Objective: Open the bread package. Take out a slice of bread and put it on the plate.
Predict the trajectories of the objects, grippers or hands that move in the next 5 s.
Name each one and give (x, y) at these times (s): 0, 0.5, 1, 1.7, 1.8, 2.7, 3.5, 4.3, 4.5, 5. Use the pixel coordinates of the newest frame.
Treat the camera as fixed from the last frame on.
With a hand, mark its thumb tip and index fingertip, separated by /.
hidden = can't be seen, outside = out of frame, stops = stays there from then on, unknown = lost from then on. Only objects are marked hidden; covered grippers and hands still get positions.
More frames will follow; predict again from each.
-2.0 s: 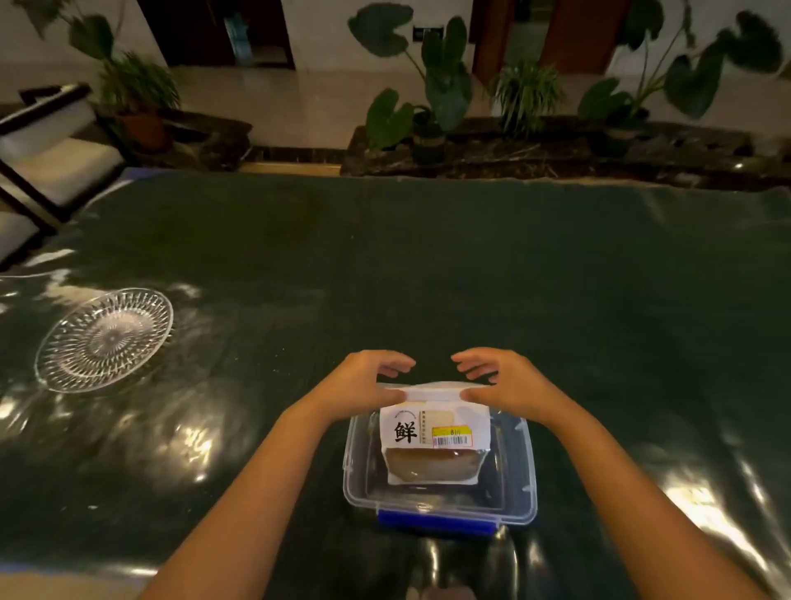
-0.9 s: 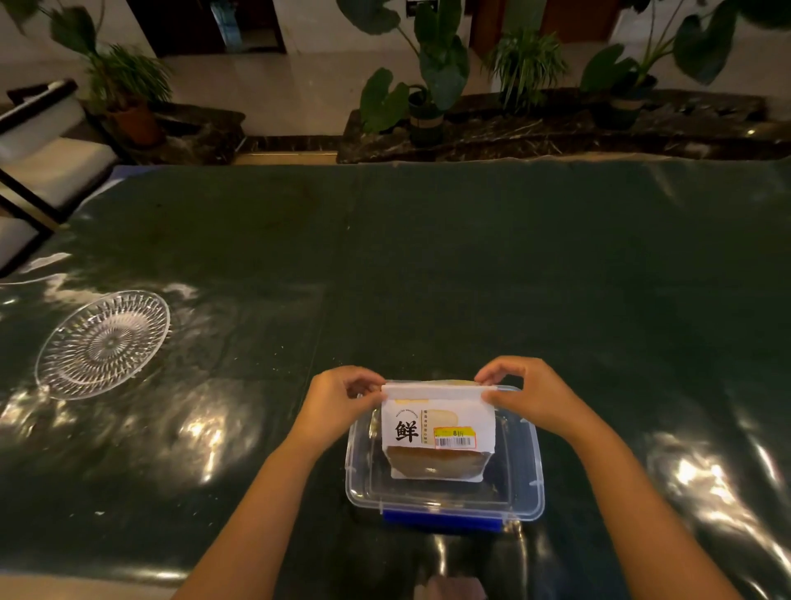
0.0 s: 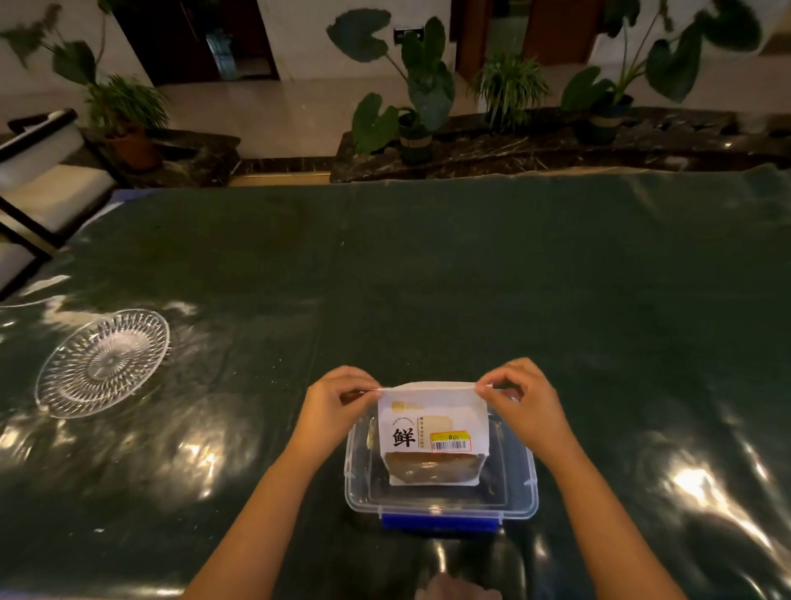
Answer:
white paper bread bag: (433, 434) (434, 432) (433, 429) (433, 425) (436, 424) (437, 418) (439, 416) (442, 423) (449, 418) (452, 417)
left hand: (378, 393)/(386, 389) (398, 402)/(403, 381) (402, 397)/(403, 379) (410, 400)/(409, 369) (418, 421)/(423, 385) (410, 459)/(416, 446) (379, 465)/(392, 451) (358, 465)/(373, 440) (373, 453)/(379, 435) (372, 453)/(382, 434)
right hand: (478, 388)/(477, 388) (473, 377)/(471, 372) (467, 374)/(468, 376) (450, 369)/(444, 373) (448, 375)/(443, 378) (451, 355)/(447, 360) (465, 451)/(437, 381) (388, 438)/(388, 418) (404, 418)/(414, 409) (431, 399)/(431, 388)

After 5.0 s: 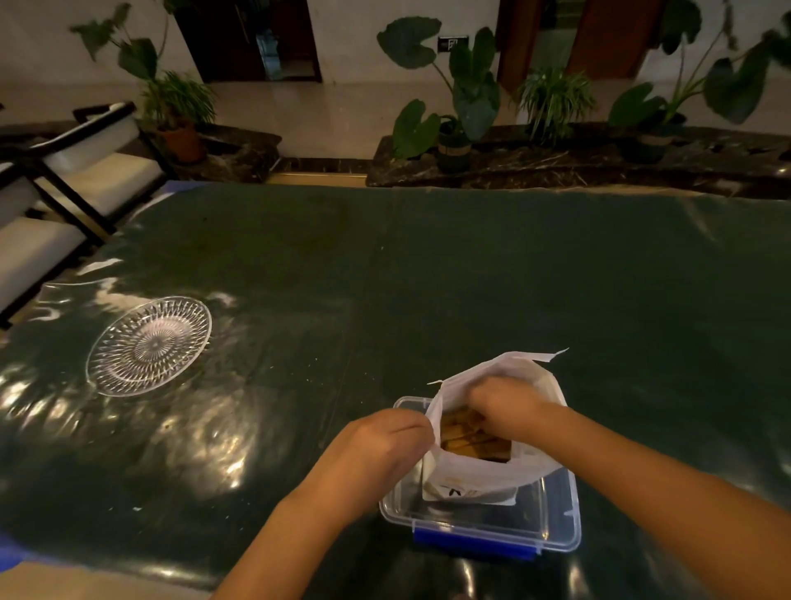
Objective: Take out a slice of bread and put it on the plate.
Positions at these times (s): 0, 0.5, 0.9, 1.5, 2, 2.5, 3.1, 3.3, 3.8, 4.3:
white paper bread bag: (484, 433) (479, 440) (465, 443) stops
pair of bread slices: (480, 427) (492, 395) (500, 352) (293, 334) (47, 423) (100, 366) (158, 330) (172, 323) (189, 317) (180, 318)
left hand: (420, 465)/(433, 448) (439, 414)/(444, 365) (469, 365)/(466, 316) (218, 364)/(215, 330) outside (27, 366)/(30, 337) (115, 316)/(115, 295) (134, 309)/(134, 290) (154, 300)/(155, 289) (140, 320)/(140, 310)
right hand: (474, 414)/(473, 403) (513, 369)/(507, 366) (518, 316)/(504, 310) (312, 325)/(297, 261) (36, 420)/(35, 393) (91, 351)/(97, 330) (158, 324)/(167, 312) (170, 315)/(179, 304) (184, 308)/(189, 304) (175, 309)/(180, 298)

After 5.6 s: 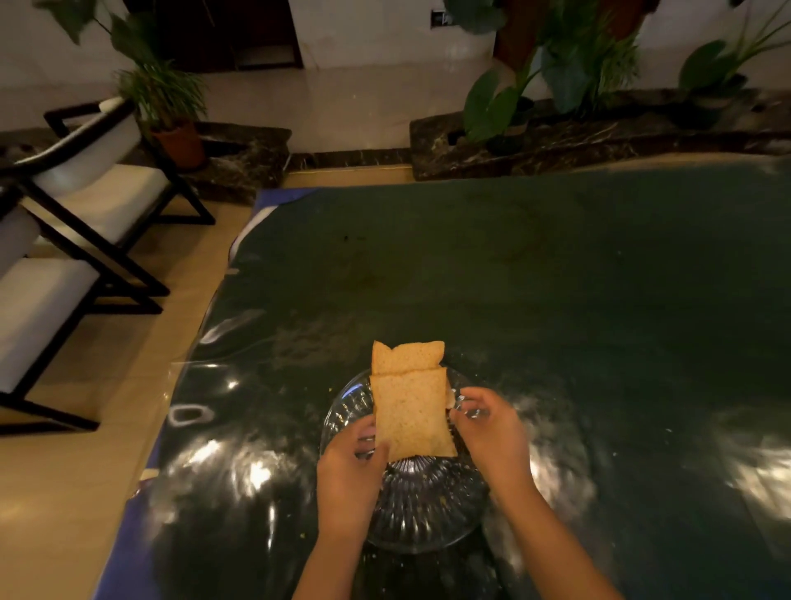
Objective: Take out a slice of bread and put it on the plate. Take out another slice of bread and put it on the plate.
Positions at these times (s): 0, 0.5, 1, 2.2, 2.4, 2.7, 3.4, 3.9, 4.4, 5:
left hand: (387, 441)/(375, 412) (771, 546)/(743, 465) unknown
right hand: (453, 410)/(457, 393) outside unknown

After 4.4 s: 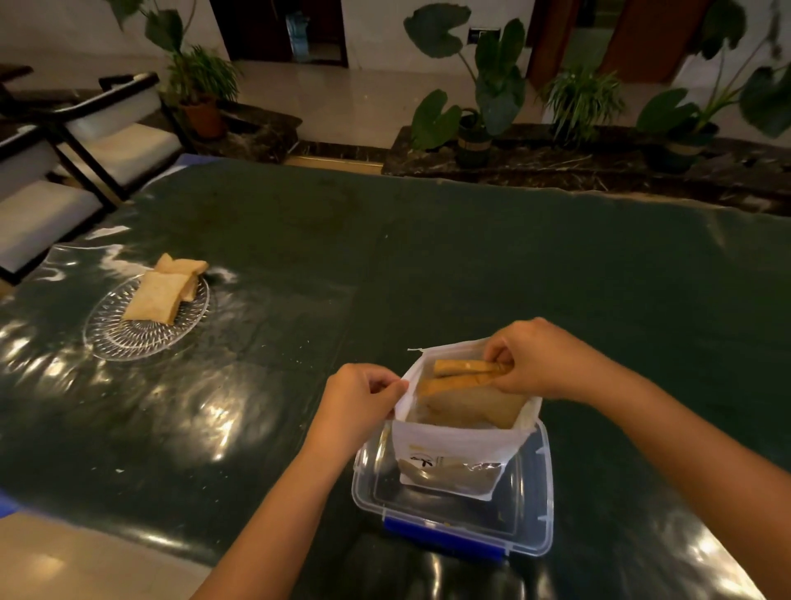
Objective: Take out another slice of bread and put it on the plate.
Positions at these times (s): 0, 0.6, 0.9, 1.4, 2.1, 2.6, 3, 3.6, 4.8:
pair of bread slices: (470, 393) (497, 366) (476, 341) (232, 347) (20, 354) (78, 308) (111, 305) (125, 312) (125, 324)
left hand: (406, 381)/(415, 394) (457, 378)/(462, 325) (429, 342)/(431, 318) (193, 350)/(187, 326) outside (62, 302)/(55, 289) (100, 301)/(98, 288) (112, 308)/(111, 297) (105, 327)/(114, 312)
right hand: (494, 379)/(484, 377) (526, 337)/(507, 323) (499, 290)/(478, 243) (281, 317)/(278, 282) (66, 336)/(65, 315) (112, 300)/(116, 287) (139, 302)/(141, 291) (152, 307)/(159, 298) (147, 326)/(154, 316)

